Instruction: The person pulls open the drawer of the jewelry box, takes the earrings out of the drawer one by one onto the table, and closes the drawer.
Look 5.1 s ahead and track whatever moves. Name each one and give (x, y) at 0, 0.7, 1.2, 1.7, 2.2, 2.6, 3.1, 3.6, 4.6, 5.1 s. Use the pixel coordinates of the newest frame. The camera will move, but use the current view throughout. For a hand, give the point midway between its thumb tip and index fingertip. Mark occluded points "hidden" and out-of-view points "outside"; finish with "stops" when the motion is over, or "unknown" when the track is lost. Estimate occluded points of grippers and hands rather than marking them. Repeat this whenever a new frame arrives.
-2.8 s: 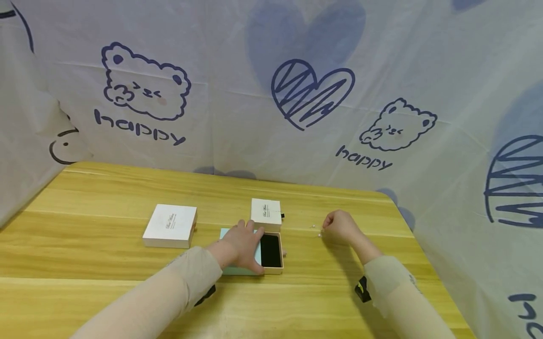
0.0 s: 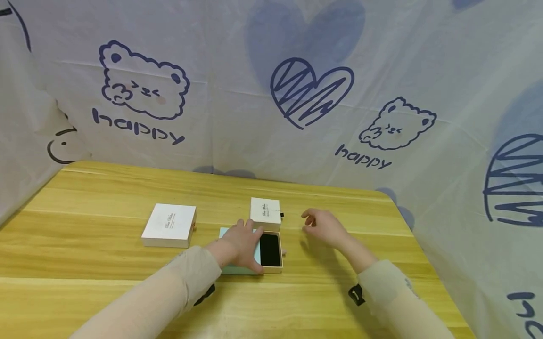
light blue jewelry box: (241, 250) (241, 251) (239, 250) (239, 251) (238, 251) (238, 251) (238, 251) (238, 251) (234, 246) (225, 233)
left hand: (262, 246) (262, 244) (243, 245) (242, 247) (242, 247) (242, 247) (242, 247) (242, 247) (236, 242) (224, 229)
right hand: (299, 220) (272, 245) (273, 245) (272, 244) (267, 245) (260, 246) (259, 248) (252, 246) (255, 241) (271, 238)

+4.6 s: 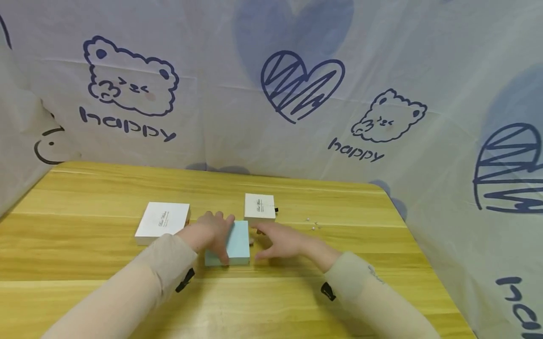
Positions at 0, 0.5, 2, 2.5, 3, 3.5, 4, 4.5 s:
light blue jewelry box: (229, 242) (219, 229) (222, 207) stops
large white jewelry box: (163, 222) (163, 222) (165, 223) (171, 242) (207, 251) (233, 250) (238, 247) (238, 248)
left hand: (231, 238) (218, 226) (181, 222) (188, 241) (215, 249) (241, 245) stops
right hand: (249, 237) (266, 233) (269, 236) (269, 235) (269, 236) (269, 232) (262, 236) (260, 242)

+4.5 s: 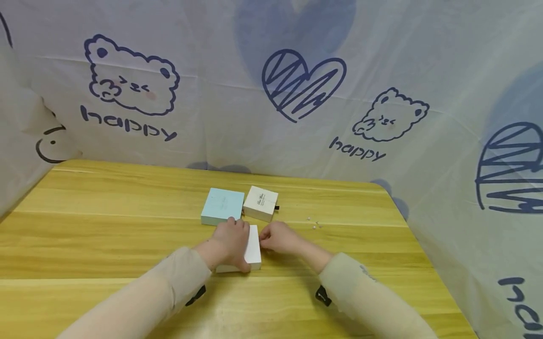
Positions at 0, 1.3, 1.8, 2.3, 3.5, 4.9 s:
silver flower drop earring: hidden (262, 243) (264, 242) (264, 243) (267, 242) (287, 222)
left hand: (245, 244) (248, 242) (247, 241) (258, 241) stops
right hand: (261, 242) (276, 243) (279, 243) (280, 244) (265, 236) (287, 216)

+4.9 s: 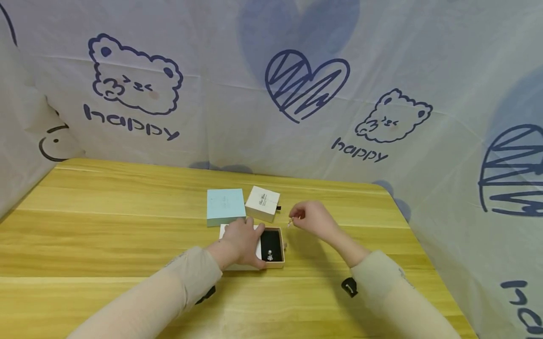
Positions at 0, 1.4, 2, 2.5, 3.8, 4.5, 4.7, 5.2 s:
silver flower drop earring: (289, 222) (327, 221) stops
silver flower drop earring: (270, 255) (270, 255) (270, 255) (270, 255) (270, 254) (270, 252) (278, 244) (316, 225)
right hand: (289, 217) (326, 215) (325, 218) (329, 217) (269, 249) (270, 245) (279, 238) (315, 220)

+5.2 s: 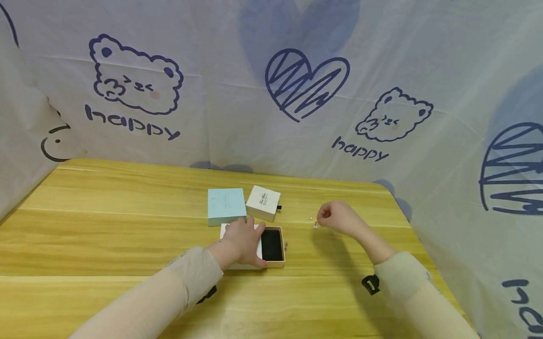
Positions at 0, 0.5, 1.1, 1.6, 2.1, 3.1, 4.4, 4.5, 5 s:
silver flower drop earring: (316, 224) (329, 226) (328, 228) (329, 229) stops
left hand: (264, 241) (264, 241) (264, 241) (264, 241) (264, 241) (244, 243) (245, 241) stops
right hand: (315, 219) (332, 221) (330, 226) (331, 228) (316, 212) (273, 240) (275, 239) (275, 239) (272, 242)

